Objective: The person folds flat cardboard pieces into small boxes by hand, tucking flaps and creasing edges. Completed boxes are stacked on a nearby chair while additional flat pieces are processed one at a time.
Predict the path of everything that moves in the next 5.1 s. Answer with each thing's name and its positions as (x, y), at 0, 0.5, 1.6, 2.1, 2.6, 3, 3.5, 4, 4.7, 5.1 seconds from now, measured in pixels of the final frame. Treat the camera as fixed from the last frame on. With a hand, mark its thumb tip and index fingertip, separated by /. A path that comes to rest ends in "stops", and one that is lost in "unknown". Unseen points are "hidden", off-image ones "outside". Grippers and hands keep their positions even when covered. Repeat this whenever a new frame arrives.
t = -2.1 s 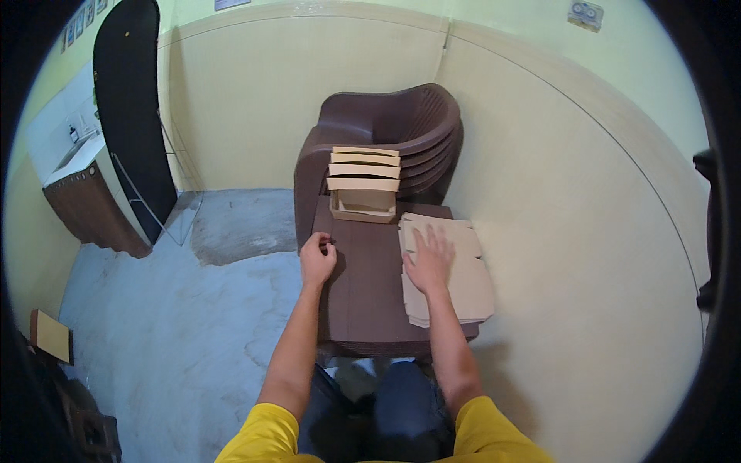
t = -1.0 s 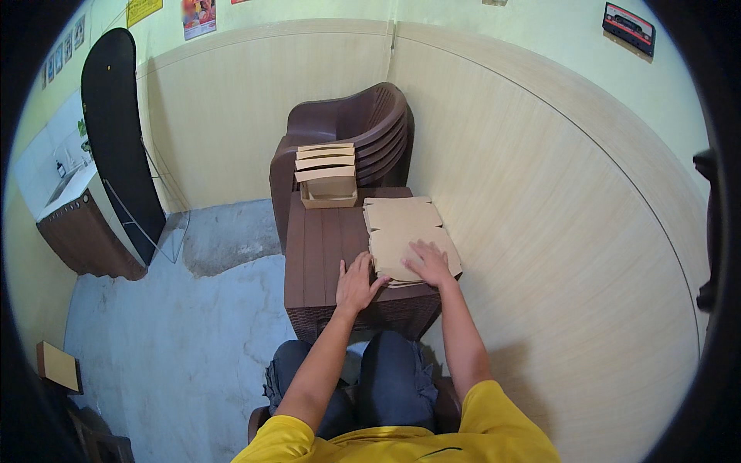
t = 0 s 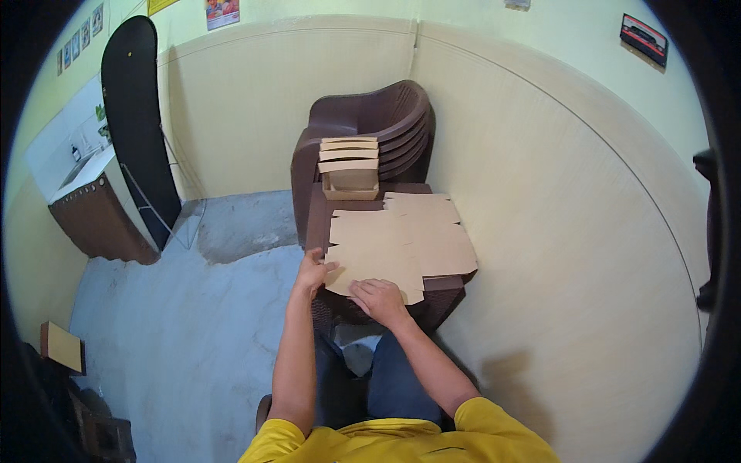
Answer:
flat brown cardboard box blank: (374, 252) (335, 255) (334, 248) (333, 247) (328, 249) (328, 249) (329, 250) (328, 250) (329, 253) (329, 257)
left hand: (331, 256)/(326, 250) (316, 286)/(307, 270) (330, 288)/(330, 285) (331, 280)/(327, 267) (340, 296)/(339, 285) (336, 305)/(334, 286) (319, 307)/(317, 290) (311, 307)/(316, 291) (315, 309)/(314, 294) (303, 296)/(279, 288)
right hand: (354, 297)/(352, 286) (359, 303)/(356, 292) (352, 288)/(355, 280) (352, 278)/(359, 263) (346, 292)/(343, 282) (357, 284)/(357, 278) (361, 281)/(362, 277) (361, 280)/(360, 275) (371, 282)/(368, 278) (371, 289)/(367, 283)

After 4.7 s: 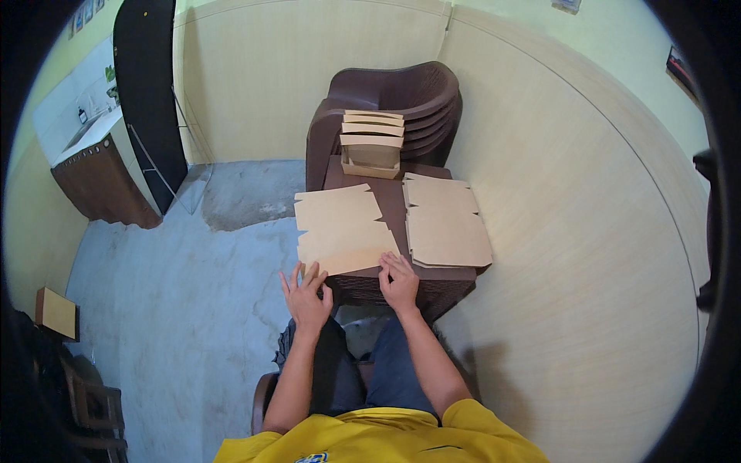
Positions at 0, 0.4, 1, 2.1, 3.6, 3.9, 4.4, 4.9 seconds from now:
flat brown cardboard box blank: (344, 230) (343, 234) (346, 233) (348, 233) (337, 243) (338, 242) (339, 243) (326, 239)
left hand: (323, 287)/(324, 272) (313, 273)/(288, 263) (314, 276)/(299, 268) (307, 272)/(304, 269) (331, 292)/(324, 284) (337, 296)/(324, 286) (340, 301)/(326, 295) (337, 293)/(325, 286)
right hand: (384, 265)/(381, 259) (383, 272)/(380, 265) (385, 274)/(385, 263) (389, 282)/(388, 264) (388, 273)/(397, 253) (389, 271)/(393, 254) (389, 267)/(397, 246) (386, 251)/(389, 236)

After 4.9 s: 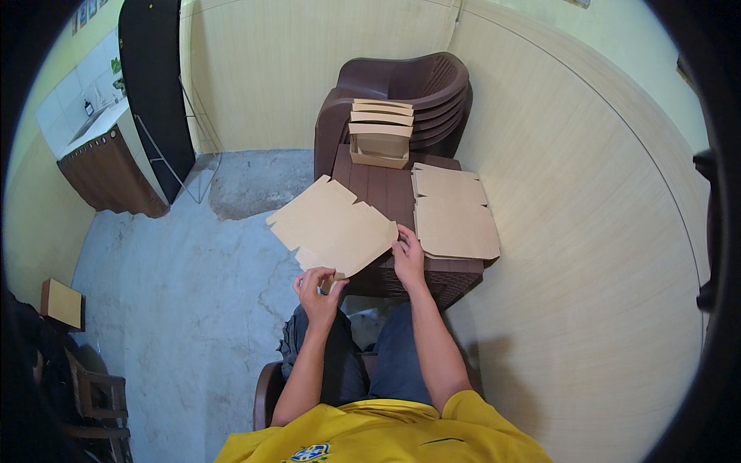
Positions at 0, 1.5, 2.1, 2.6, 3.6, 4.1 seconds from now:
flat brown cardboard box blank: (332, 228) (316, 245) (315, 246) (312, 246) (315, 239) (316, 238)
left hand: (343, 283)/(331, 275) (370, 256)/(369, 243) (367, 254)/(367, 249) (350, 214)/(335, 189) (366, 227)/(368, 222) (364, 225)/(369, 223)
right hand: (393, 241)/(396, 226) (374, 230)/(377, 218) (379, 260)/(373, 210) (384, 258)/(374, 206) (382, 214)/(380, 213) (382, 214)/(387, 205)

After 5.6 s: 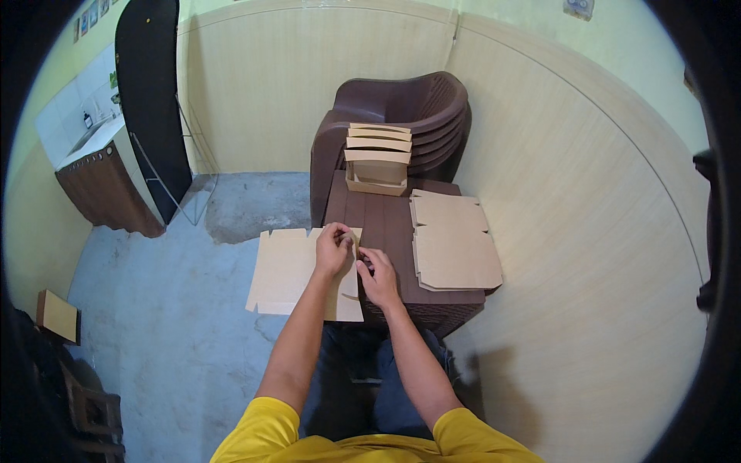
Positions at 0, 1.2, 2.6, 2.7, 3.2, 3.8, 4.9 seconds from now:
flat brown cardboard box blank: (306, 272) (319, 267) (319, 264) (320, 260) (318, 262) (319, 261) (327, 255)
left hand: (348, 239)/(346, 229) (357, 300)/(350, 292) (353, 282)/(351, 275) (354, 280)/(351, 273) (347, 281)/(352, 271) (348, 285)/(349, 270) (354, 274)/(353, 264)
right hand: (356, 265)/(360, 248) (380, 259)/(383, 251) (383, 279)/(382, 273) (383, 284)/(380, 270) (356, 295)/(352, 281) (378, 283)/(375, 273) (368, 295)/(370, 283)

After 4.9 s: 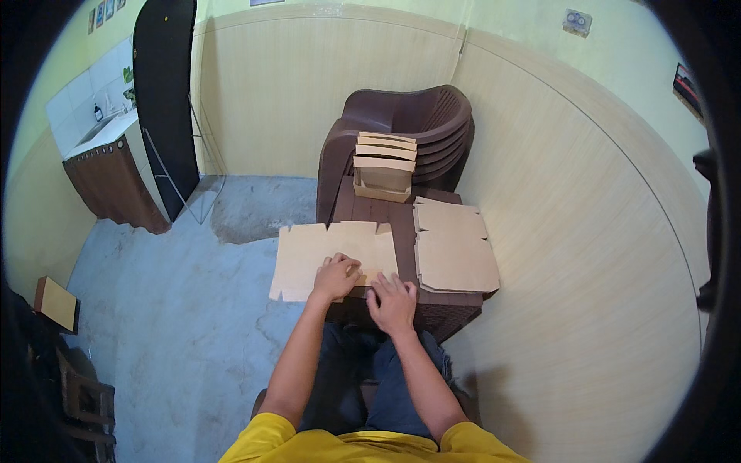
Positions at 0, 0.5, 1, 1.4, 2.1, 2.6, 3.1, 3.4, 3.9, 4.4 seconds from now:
flat brown cardboard box blank: (333, 255) (339, 245) (349, 258) (346, 253) (346, 249) (330, 254) (333, 251) (333, 251) (332, 251) (336, 257)
left hand: (358, 274)/(357, 265) (345, 296)/(342, 257) (316, 288)/(338, 277) (344, 290)/(334, 292) (325, 281)/(319, 271) (351, 291)/(339, 287) (352, 281)/(351, 261) (346, 282)/(350, 261) (348, 282)/(352, 261) (358, 288)/(356, 266)
right hand: (371, 294)/(373, 283) (390, 288)/(387, 281) (365, 312)/(360, 287) (359, 291)/(351, 282) (344, 276)/(357, 273) (349, 274)/(359, 255) (357, 284)/(370, 245) (356, 278)/(373, 242) (360, 254)/(376, 235) (375, 254)/(384, 251)

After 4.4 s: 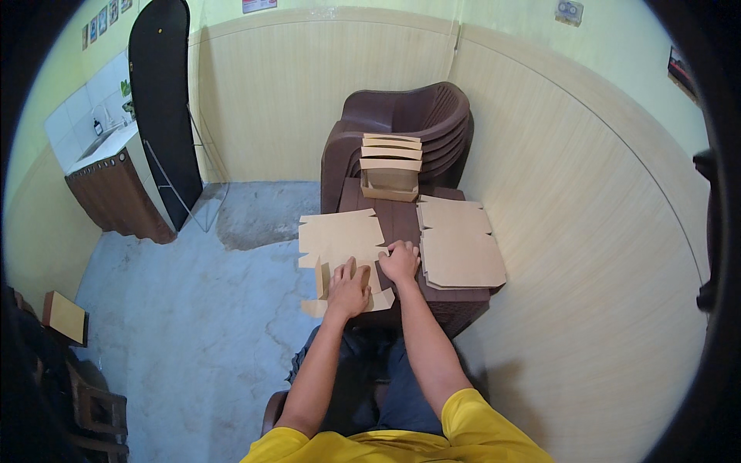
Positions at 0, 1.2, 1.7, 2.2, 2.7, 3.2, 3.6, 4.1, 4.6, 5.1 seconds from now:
left hand: (367, 288)/(364, 266) (367, 275)/(366, 255) (371, 278)/(371, 260) (376, 266)/(373, 261) (384, 261)/(380, 255) (385, 260)/(374, 241) stops
right hand: (383, 254)/(391, 250) (373, 253)/(386, 253) (377, 235)/(392, 236) (382, 246)/(401, 237) (390, 246)/(398, 243) (380, 243)/(395, 240) (382, 239)/(394, 240) (383, 231)/(399, 234) (392, 233)/(392, 236) (384, 244)/(392, 236)

